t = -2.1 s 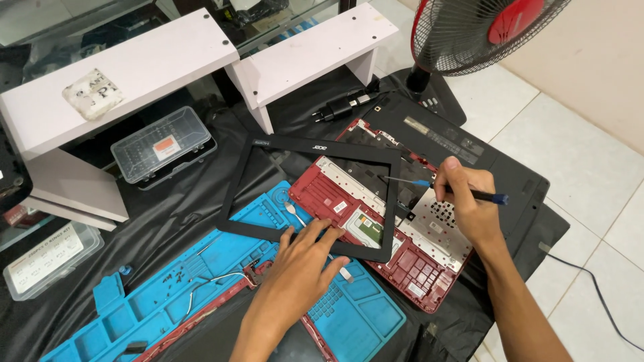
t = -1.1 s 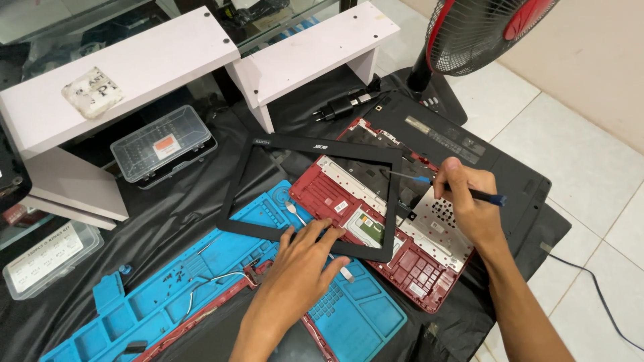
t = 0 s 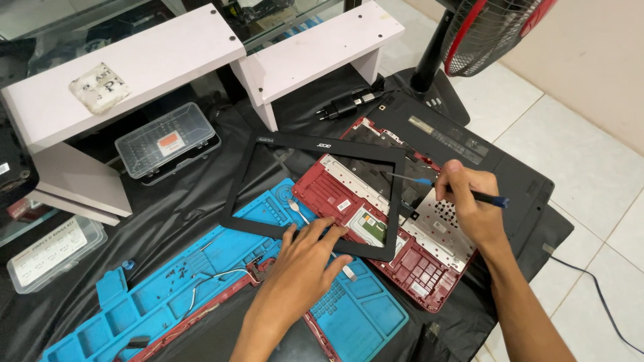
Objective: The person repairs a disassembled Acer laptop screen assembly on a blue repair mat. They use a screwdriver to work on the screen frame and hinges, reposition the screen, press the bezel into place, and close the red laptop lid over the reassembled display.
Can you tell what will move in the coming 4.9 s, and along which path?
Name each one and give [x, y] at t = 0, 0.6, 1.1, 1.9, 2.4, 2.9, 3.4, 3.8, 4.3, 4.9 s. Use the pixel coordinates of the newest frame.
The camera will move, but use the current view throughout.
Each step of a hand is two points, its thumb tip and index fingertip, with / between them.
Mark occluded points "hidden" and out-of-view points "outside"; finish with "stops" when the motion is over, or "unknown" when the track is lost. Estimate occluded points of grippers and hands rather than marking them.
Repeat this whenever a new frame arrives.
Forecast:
black and blue precision screwdriver: [453, 188] [456, 185] [378, 200] [267, 248] [269, 233] [153, 258] [135, 258] [136, 262] [135, 264] [124, 250]
left hand: [349, 259]/[344, 228] [338, 262]/[331, 229] [237, 316]/[227, 278] [72, 359]/[59, 323] outside outside [135, 332]/[139, 313] [140, 320]/[146, 306] [150, 309]/[146, 304] [135, 313]/[120, 313]
right hand: [453, 163]/[439, 197] [463, 158]/[443, 193] [351, 202]/[351, 198] [267, 255]/[260, 244] [271, 229]/[264, 220] [157, 257]/[154, 239] [140, 256]/[132, 235] [140, 262]/[134, 242] [142, 268]/[134, 247] [131, 244]/[128, 219]

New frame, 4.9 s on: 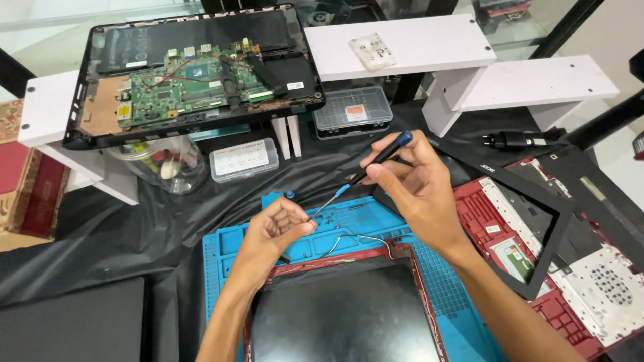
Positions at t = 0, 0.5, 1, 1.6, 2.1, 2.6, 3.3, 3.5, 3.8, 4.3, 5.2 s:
black and blue precision screwdriver: [364, 171] [363, 173] [367, 171] [368, 171] [265, 252] [221, 276] [210, 281] [202, 285] [229, 275] [219, 286] [216, 289]
left hand: [312, 227]/[302, 222] [306, 226]/[303, 220] [308, 227]/[303, 220] [311, 227]/[308, 206] [210, 245]/[225, 243] [206, 268]/[220, 260] [201, 285]/[227, 268] [206, 284]/[228, 268] [186, 273]/[225, 264] [183, 270]/[219, 262] [179, 273]/[219, 262]
right hand: [373, 168]/[379, 149] [374, 168]/[377, 151] [376, 167]/[380, 149] [379, 169]/[405, 118] [274, 257]/[283, 219] [237, 279]/[224, 251] [212, 279]/[218, 253] [215, 274]/[208, 260] [234, 277]/[241, 248] [222, 293]/[227, 268] [225, 293]/[223, 281]

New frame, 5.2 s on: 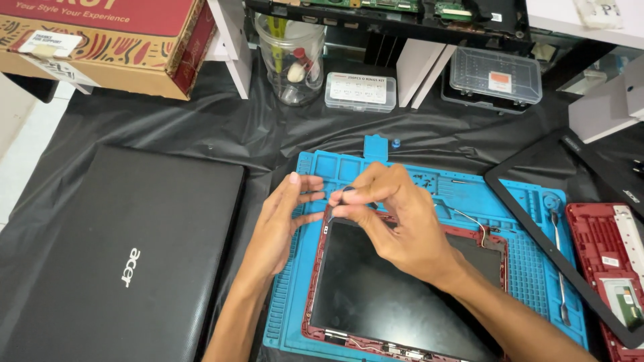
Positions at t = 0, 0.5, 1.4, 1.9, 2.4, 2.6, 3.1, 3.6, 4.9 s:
black and blue precision screwdriver: [342, 202] [337, 201] [395, 184] [392, 192] [403, 168] [428, 168] [380, 182] [371, 187] [355, 198]
left hand: [291, 176]/[320, 183] [293, 178]/[322, 184] [296, 184]/[311, 183] [328, 216]/[339, 211] [329, 222]/[337, 211] [329, 223]/[341, 205] stops
right hand: [346, 210]/[355, 197] [341, 209]/[346, 194] [373, 197]/[378, 173] [363, 209]/[367, 202] [399, 192]/[381, 156] [412, 179]/[400, 128] [393, 184]/[422, 151] [383, 188]/[408, 157] [351, 196]/[379, 172]

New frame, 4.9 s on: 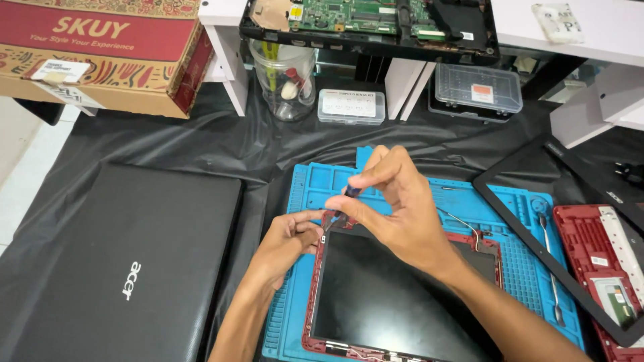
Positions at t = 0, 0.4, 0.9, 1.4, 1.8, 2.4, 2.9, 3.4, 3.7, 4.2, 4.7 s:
black and blue precision screwdriver: [342, 206] [339, 206] [335, 210] [339, 211] [337, 209] [336, 216] [336, 213] [408, 157] [423, 153] [527, 150] [527, 238]
right hand: [338, 204]/[363, 180] [348, 203]/[353, 186] [344, 215]/[352, 194] [340, 213]/[356, 195] [346, 211]/[353, 193] [344, 221]/[356, 205] [343, 217]/[356, 200] [419, 160]/[471, 121] [430, 152]/[491, 113] [529, 149]/[575, 97] [520, 253]/[528, 221]

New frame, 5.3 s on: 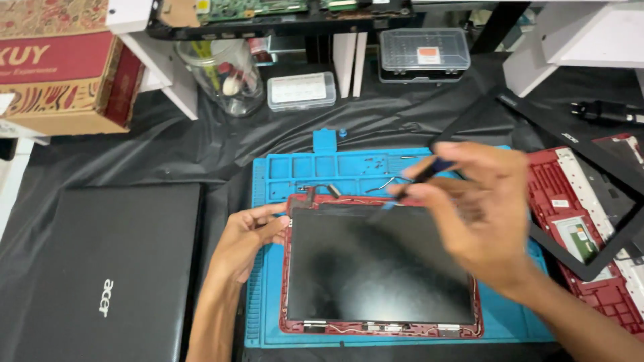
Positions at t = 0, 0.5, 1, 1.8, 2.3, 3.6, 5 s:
black and blue precision screwdriver: [409, 188] [293, 194] [296, 198] [274, 201] [278, 200] stops
right hand: [421, 191]/[450, 147] [309, 196]/[308, 167] [312, 201]/[314, 168] [290, 205]/[290, 186] [286, 206]/[303, 175] [292, 216]/[297, 185] [284, 217]/[291, 180]

